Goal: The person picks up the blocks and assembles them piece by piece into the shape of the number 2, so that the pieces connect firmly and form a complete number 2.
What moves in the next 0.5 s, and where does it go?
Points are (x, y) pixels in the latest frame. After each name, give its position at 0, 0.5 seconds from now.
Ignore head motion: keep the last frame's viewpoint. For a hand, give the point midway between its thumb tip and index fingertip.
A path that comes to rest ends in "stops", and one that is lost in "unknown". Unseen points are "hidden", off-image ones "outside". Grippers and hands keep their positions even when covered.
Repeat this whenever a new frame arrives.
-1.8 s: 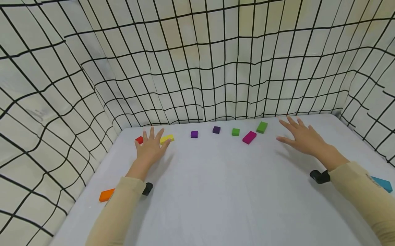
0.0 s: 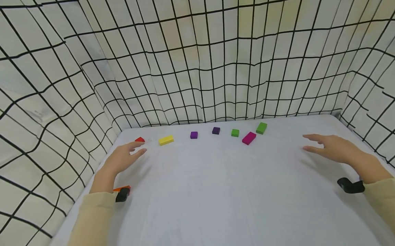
left hand: (139, 147) (132, 156)
right hand: (295, 143) (303, 149)

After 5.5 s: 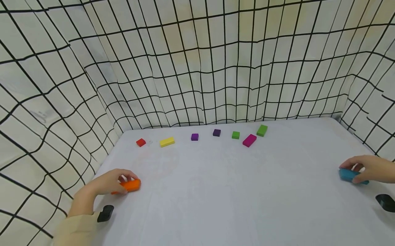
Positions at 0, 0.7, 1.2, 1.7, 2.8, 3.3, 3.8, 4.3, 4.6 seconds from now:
long orange block: (127, 187) (136, 182) (141, 179) (147, 177) (159, 174) (166, 172) (174, 170) (178, 169) (183, 169)
long blue block: hidden (336, 173) (325, 170) (315, 169) (294, 167) (288, 167) (284, 166) (280, 167) (275, 167)
left hand: (125, 186) (134, 181) (138, 179) (144, 177) (156, 173) (163, 171) (170, 169) (174, 169) (179, 169)

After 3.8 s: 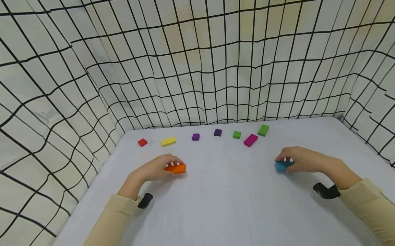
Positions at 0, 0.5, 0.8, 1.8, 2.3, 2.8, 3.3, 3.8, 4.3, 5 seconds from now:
long orange block: (175, 169) (179, 169) (184, 169) (195, 170) (201, 171) (206, 172) (212, 170) (214, 171) (216, 172) (218, 172)
long blue block: (285, 166) (282, 167) (276, 167) (268, 167) (264, 166) (259, 167) (255, 166) (251, 169) (247, 170) (242, 171)
left hand: (171, 169) (175, 169) (180, 169) (191, 170) (196, 171) (201, 172) (207, 170) (210, 171) (211, 173) (213, 173)
right hand: (271, 168) (267, 170) (263, 169) (254, 169) (251, 168) (246, 168) (243, 168) (239, 171) (234, 171) (229, 172)

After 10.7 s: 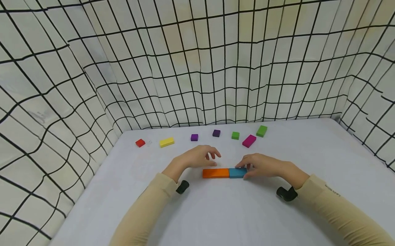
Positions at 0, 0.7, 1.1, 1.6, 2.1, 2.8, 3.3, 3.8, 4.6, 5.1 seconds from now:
left hand: (210, 161) (219, 142) (228, 137) (233, 138) (237, 138) (241, 137) (244, 138) (244, 139) (243, 140) (238, 138)

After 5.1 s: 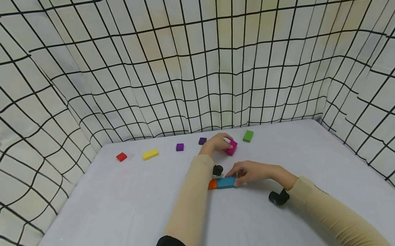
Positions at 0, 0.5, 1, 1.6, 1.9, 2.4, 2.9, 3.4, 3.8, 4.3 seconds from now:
magenta block: (231, 148) (225, 147) (216, 149) (209, 149) (207, 151) (203, 154) (199, 156) (195, 161) (196, 164) (196, 166)
left hand: (225, 144) (218, 143) (210, 145) (203, 145) (201, 146) (196, 149) (192, 151) (189, 156) (189, 158) (190, 161)

